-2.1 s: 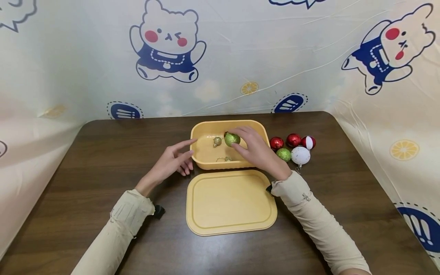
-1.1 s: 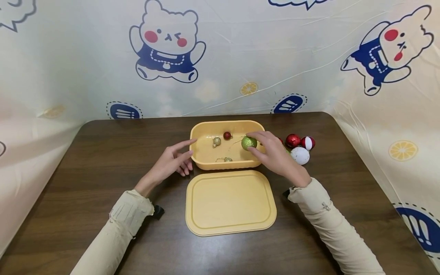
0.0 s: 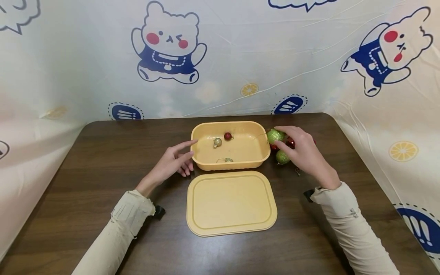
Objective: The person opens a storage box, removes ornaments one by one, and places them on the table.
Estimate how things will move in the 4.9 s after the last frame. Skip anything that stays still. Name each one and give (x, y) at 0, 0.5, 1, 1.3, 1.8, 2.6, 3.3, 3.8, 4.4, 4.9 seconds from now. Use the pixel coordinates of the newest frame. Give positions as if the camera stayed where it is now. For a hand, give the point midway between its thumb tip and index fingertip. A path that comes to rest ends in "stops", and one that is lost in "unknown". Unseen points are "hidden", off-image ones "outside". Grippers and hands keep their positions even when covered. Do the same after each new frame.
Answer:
large green glitter ornament: (275, 137) (290, 132) (306, 135) (311, 141) (317, 146) (314, 155) stops
right hand: (268, 137) (285, 130) (300, 131) (306, 137) (312, 144) (308, 153) (311, 145) (306, 140) (287, 135) (262, 131)

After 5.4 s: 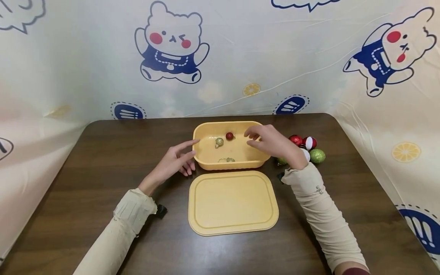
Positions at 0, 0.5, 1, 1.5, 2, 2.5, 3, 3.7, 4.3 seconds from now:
small gold glitter ornament: (230, 160) (230, 160) (230, 160) (231, 160) (230, 159) (230, 158) (235, 146) (247, 137) (254, 139)
right hand: (240, 140) (225, 156) (222, 160) (223, 162) (222, 161) (223, 155) (225, 147) (238, 137) (248, 138)

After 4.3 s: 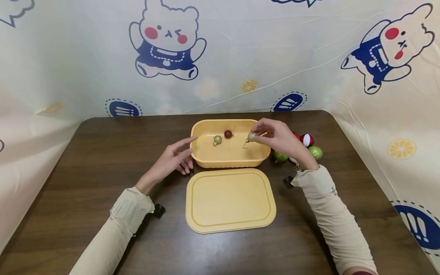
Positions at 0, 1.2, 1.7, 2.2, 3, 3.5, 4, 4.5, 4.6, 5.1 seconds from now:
small gold glitter ornament: (252, 137) (285, 157) (286, 166) stops
right hand: (246, 136) (278, 156) (279, 167) (278, 167) (281, 163) (278, 156) (269, 148) (245, 139) (241, 138) (224, 138)

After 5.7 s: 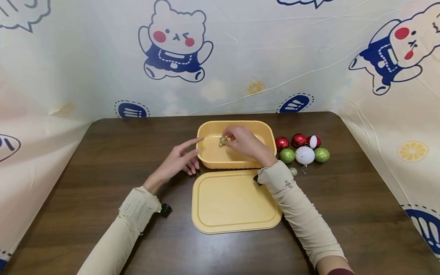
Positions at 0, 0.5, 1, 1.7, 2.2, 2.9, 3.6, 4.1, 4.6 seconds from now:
small gold glitter ornament: (223, 141) (223, 141) (223, 143) (226, 144) (227, 143) (228, 138) (232, 133) (237, 132) (242, 135)
right hand: (218, 139) (215, 142) (215, 144) (217, 147) (217, 146) (219, 139) (223, 133) (228, 132) (233, 135)

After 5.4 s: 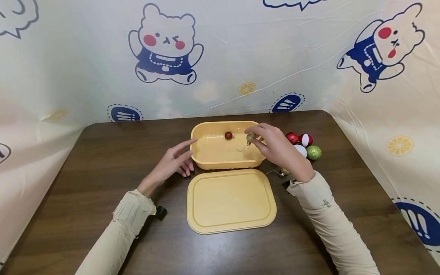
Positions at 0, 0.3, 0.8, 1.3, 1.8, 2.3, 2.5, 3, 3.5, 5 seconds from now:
small gold glitter ornament: (251, 137) (259, 139) (274, 142) (290, 146) (294, 156) (299, 166) (297, 169) stops
right hand: (241, 138) (251, 139) (267, 143) (284, 149) (287, 156) (292, 167) (290, 169) (291, 168) (295, 162) (258, 141)

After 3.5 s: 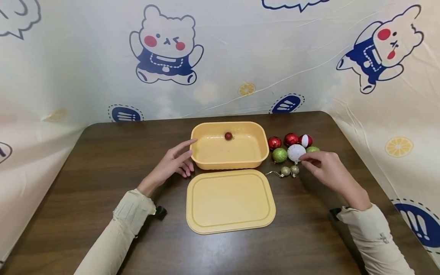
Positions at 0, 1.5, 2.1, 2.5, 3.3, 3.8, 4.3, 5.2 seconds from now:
right hand: (295, 162) (258, 141) (238, 137) (228, 134) (221, 140) stops

